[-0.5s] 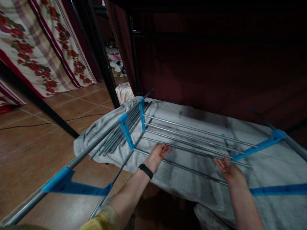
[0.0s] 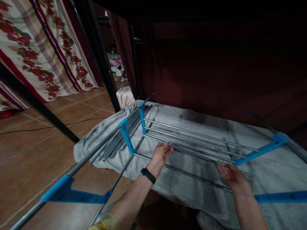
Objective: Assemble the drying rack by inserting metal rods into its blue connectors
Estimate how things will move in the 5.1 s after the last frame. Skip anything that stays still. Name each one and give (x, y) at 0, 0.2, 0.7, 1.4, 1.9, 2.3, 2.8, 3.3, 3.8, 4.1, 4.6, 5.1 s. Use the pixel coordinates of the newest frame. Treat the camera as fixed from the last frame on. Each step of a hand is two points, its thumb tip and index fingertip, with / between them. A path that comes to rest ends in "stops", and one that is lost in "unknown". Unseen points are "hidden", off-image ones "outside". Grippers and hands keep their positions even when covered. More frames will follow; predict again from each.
silver metal rod: (193, 153) (189, 149) (184, 143) (200, 153) (186, 151) (189, 156) (189, 156) (190, 157) (188, 153) (182, 151) (180, 152) (183, 153)
left hand: (167, 142)/(166, 144) (168, 136)/(166, 138) (185, 140)/(185, 135) (188, 154)/(198, 151) (179, 153)/(186, 152) (181, 156)/(188, 152) (182, 156)/(186, 153) (183, 157)/(186, 154) (175, 153)/(182, 151) (177, 152)/(179, 149) (174, 152)/(175, 152) (176, 152)/(178, 152)
right hand: (227, 166)/(228, 164) (230, 172)/(232, 166) (205, 162)/(203, 159) (209, 164)/(211, 158) (212, 162)/(212, 160) (218, 165)/(219, 163) (219, 166)/(220, 163) (221, 165)/(222, 164) (223, 161)/(225, 161) (223, 159)/(226, 161) (224, 164)/(227, 164) (225, 166)/(228, 165)

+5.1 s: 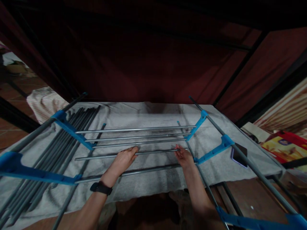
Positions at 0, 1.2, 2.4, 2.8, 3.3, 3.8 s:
silver metal rod: (143, 153) (144, 155) (144, 144) (146, 137) (148, 131) (148, 128)
left hand: (135, 156)/(137, 155) (135, 159)/(141, 158) (135, 150)/(137, 146) (138, 142)/(137, 141) (142, 136)/(142, 133) (143, 133)/(143, 130)
right hand: (179, 148)/(181, 147) (183, 151)/(184, 148) (185, 135)/(185, 135) (188, 122)/(189, 123) (190, 119)/(191, 119) (191, 118)/(192, 119)

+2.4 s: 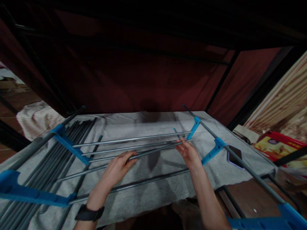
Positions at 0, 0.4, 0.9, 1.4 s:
silver metal rod: (144, 153) (146, 146) (148, 140) (148, 137)
left hand: (135, 159)/(137, 156) (138, 151)/(137, 150) (142, 145)/(141, 142) (143, 142)/(143, 139)
right hand: (182, 141)/(183, 141) (184, 128)/(186, 129) (186, 125)/(187, 126) (186, 125)/(188, 125)

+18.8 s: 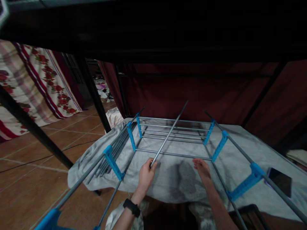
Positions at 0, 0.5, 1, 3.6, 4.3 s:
silver metal rod: (171, 131) (166, 148) (169, 153) (180, 157) (177, 161)
left hand: (157, 163)/(157, 166) (143, 160)/(148, 159) (143, 156)/(148, 154) unknown
right hand: (195, 162)/(194, 162) (189, 152)/(189, 149) (191, 151)/(192, 151) (200, 160)/(200, 158) (205, 164)/(204, 161)

